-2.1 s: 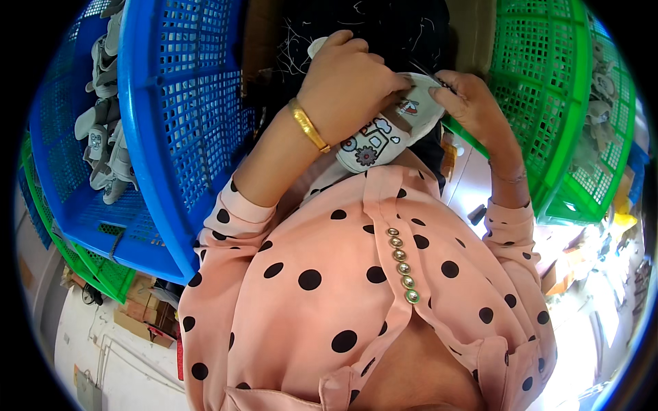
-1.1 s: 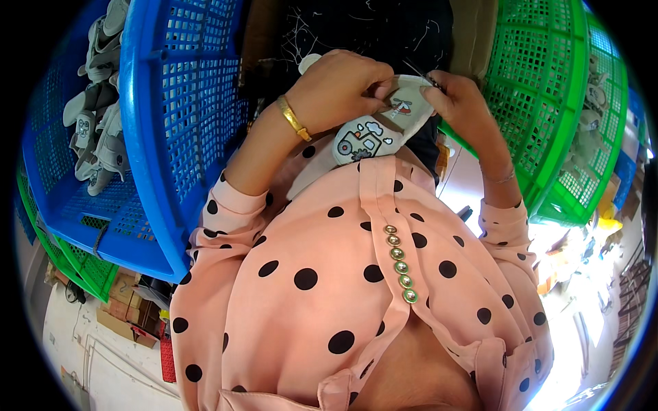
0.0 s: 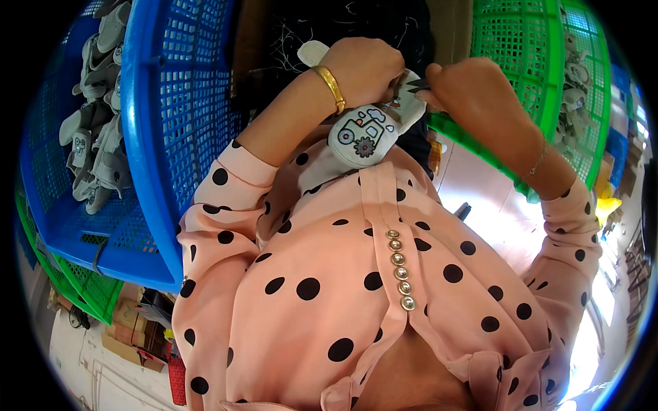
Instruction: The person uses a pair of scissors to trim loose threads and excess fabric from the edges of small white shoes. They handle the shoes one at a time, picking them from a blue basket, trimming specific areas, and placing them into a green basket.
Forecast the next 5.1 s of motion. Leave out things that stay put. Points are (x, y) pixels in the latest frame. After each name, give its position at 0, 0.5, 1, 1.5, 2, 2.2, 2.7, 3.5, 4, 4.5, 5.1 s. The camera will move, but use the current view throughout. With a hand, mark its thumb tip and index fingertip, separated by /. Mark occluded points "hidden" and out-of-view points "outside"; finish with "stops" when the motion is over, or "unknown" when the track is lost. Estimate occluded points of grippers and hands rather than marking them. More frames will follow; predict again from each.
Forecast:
small metal thread scissors: (419, 85) (415, 81) (411, 79) (433, 98) (430, 96) (425, 81) (442, 65) (387, 112) (379, 114) (377, 115) (389, 101)
small white shoe with tractor print: (376, 121) (383, 121) (383, 124) (381, 127) (377, 99) (381, 83) (379, 85) (357, 159) stops
left hand: (383, 90)/(384, 87) (386, 91)/(387, 83) (388, 93)/(388, 85) (382, 97)/(374, 93) (319, 19)/outside (353, 82)/(343, 47) (355, 93)/(328, 67) (343, 121)/(348, 118) stops
right hand: (430, 94)/(447, 89) (442, 91)/(445, 91) (441, 96)/(440, 99) (416, 112)/(445, 105) (419, 106)/(420, 114) (418, 91)/(424, 87) (413, 61)/(415, 62) (370, 123)/(390, 107) (369, 126)/(402, 118) (369, 124)/(398, 117) (376, 113)/(386, 117)

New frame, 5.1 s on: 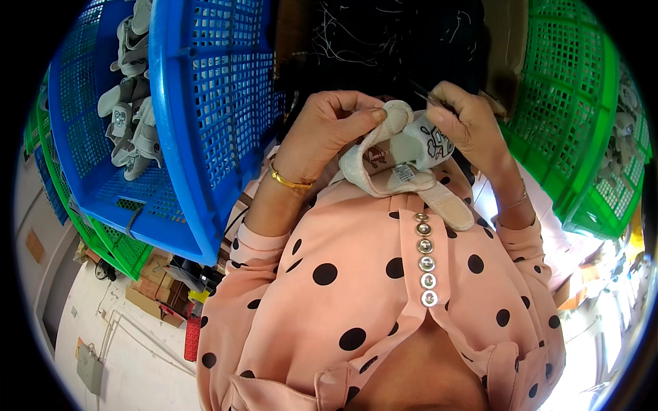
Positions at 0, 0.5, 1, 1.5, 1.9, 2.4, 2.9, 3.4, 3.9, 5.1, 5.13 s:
small metal thread scissors: (434, 100) (430, 107) (435, 108) (425, 119) (422, 119) (428, 111) (421, 117) (422, 122) (419, 112) (413, 116) (413, 116)
small white shoe with tractor print: (397, 152) (403, 154) (395, 153) (386, 161) (385, 161) (387, 162) stops
left hand: (382, 112)/(389, 110) (390, 105)/(388, 94) (391, 111)/(389, 113) (371, 112)/(383, 112) (373, 112)/(385, 112) (368, 116)/(384, 113) (371, 116)/(384, 112) stops
right hand: (418, 112)/(430, 116) (409, 114)/(422, 119) (410, 109)/(421, 105) (407, 130)/(440, 121) (408, 128)/(438, 119) (416, 125)/(445, 115) (410, 131)/(450, 127) (409, 133)/(445, 129) (410, 122)/(430, 126) (414, 130)/(448, 118) (413, 130)/(449, 118)

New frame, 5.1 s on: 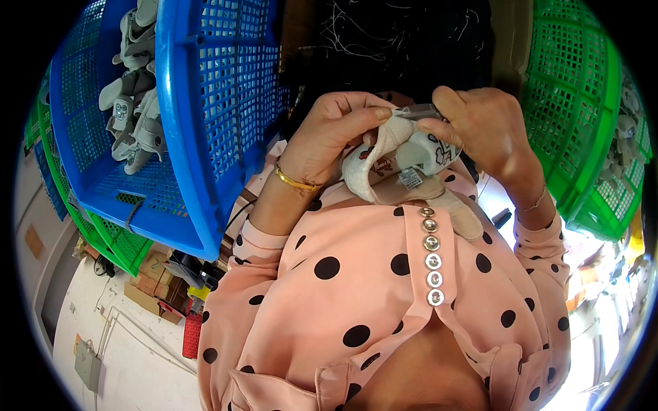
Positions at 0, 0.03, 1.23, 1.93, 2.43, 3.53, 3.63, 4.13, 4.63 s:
small metal thread scissors: (422, 111) (421, 111) (454, 97) (458, 92) (447, 94) (499, 69) (510, 63) (481, 82) (438, 90)
small white shoe with tractor print: (398, 158) (398, 158) (418, 92) (425, 83) (419, 83) (451, 79) (456, 73) (425, 52) (360, 64)
left hand: (381, 113)/(396, 108) (382, 113)/(397, 109) (403, 134)/(410, 123) (408, 125)/(416, 109) (402, 118)/(405, 107) (405, 48)/(418, 19) (405, 48)/(414, 7) (439, 112)/(440, 84) (418, 111)/(409, 91)
right hand: (422, 125)/(456, 114) (421, 125)/(457, 114) (430, 106)/(425, 114) (434, 99)/(424, 109) (426, 98)/(421, 113) (464, 63)/(480, 63) (476, 54)/(484, 64) (461, 66)/(464, 71) (415, 77)/(418, 75)

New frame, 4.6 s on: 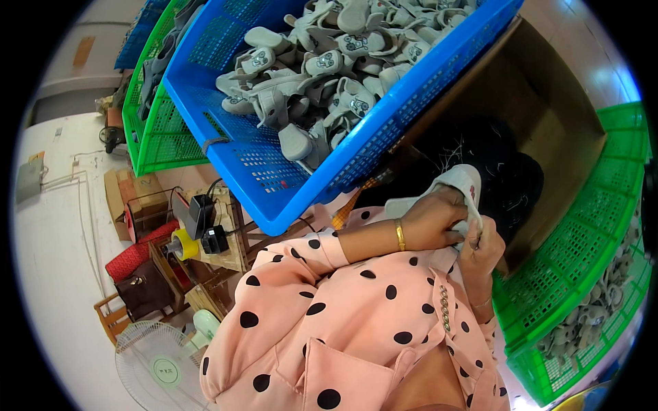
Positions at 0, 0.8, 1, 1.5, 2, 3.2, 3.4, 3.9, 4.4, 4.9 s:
small metal thread scissors: (478, 234) (608, 296) (591, 275) (576, 234) (522, 235) (495, 235) (493, 229) (496, 222) (507, 240) (508, 240)
small white shoe with tractor print: (455, 197) (630, 260) hidden hidden hidden hidden hidden hidden hidden hidden
small white shoe with tractor print: hidden (396, 77) (396, 77) (360, 9) (495, 233) (498, 241) (499, 242) (488, 232) (471, 254) (482, 245)
left hand: (459, 239)/(462, 225) (341, 85)/(342, 76) (393, 105)/(372, 76) (373, 31)/(358, 13) (463, 247)/(492, 188) (486, 212)/(489, 209) (488, 213)/(489, 211) (484, 219)/(492, 195) (469, 251)/(489, 242) (481, 222)/(478, 224)
right hand: (472, 220)/(474, 220) (619, 282)/(611, 280) (610, 272)/(605, 249) (572, 214)/(563, 202) (498, 235)/(493, 228) (490, 240)/(497, 251) (486, 234)/(496, 248) (495, 226)/(496, 235) (492, 245)/(497, 233) (498, 239)/(501, 237)

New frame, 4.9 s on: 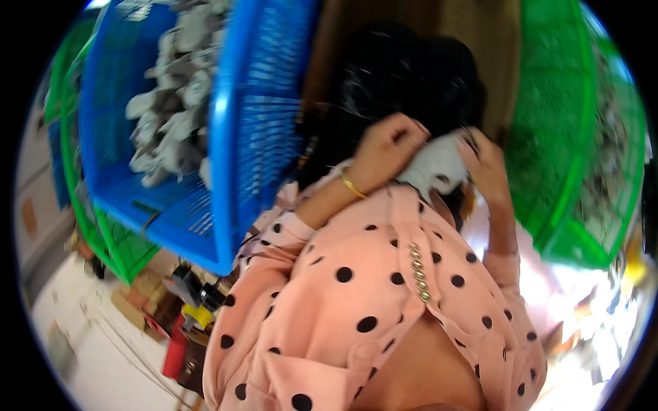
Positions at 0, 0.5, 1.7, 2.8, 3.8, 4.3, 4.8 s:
small metal thread scissors: (470, 140) (461, 149) (460, 149) (463, 150) (458, 162) (477, 165) (462, 209)
small white shoe with tractor print: (437, 164) (429, 171) (431, 171) (430, 170) (440, 178) (435, 174) (452, 175)
left hand: (425, 138)/(425, 142) (419, 137)/(419, 132) (418, 151)/(417, 149) (425, 132)/(429, 128) (446, 147)/(426, 163) (403, 135)/(419, 115) (420, 186)/(454, 181)
right hand: (458, 145)/(461, 140) (444, 153)/(455, 151) (445, 152)/(455, 149) (451, 153)/(459, 151) (455, 171)/(476, 177) (461, 171)/(471, 179) (443, 214)/(450, 206)

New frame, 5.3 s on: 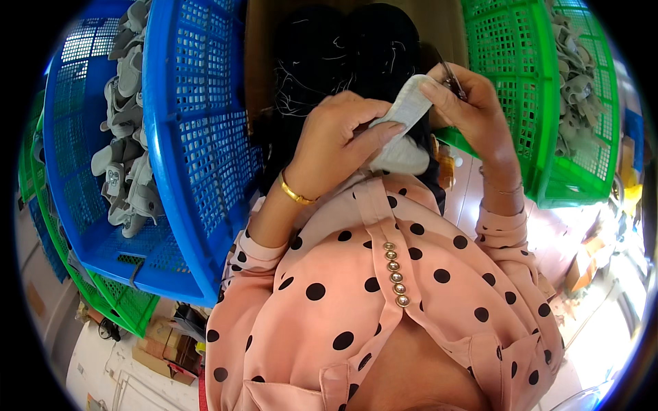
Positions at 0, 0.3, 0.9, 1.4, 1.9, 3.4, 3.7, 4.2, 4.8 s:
small metal thread scissors: (453, 82) (412, 93) (407, 112) (398, 119) (398, 118) (427, 98) (422, 80) (406, 131) (398, 132)
small white shoe with tractor print: (398, 139) (386, 151) (381, 145) (377, 144) (378, 144) (382, 152) (375, 146) stops
left hand: (396, 134)/(392, 120) (376, 133)/(382, 135) (364, 116)/(369, 129) (364, 118)/(365, 133) (361, 116)/(366, 128) (374, 136)/(377, 145) (363, 125)/(368, 131) (369, 122)/(366, 138) (368, 122)/(362, 139)
right hand: (419, 85)/(429, 100) (390, 97)/(392, 114) (400, 120)/(432, 117) (392, 129)/(422, 122) (398, 127)/(427, 123) (409, 100)/(408, 99) (407, 81)/(418, 79) (400, 142)/(433, 137) (399, 143)/(431, 142)

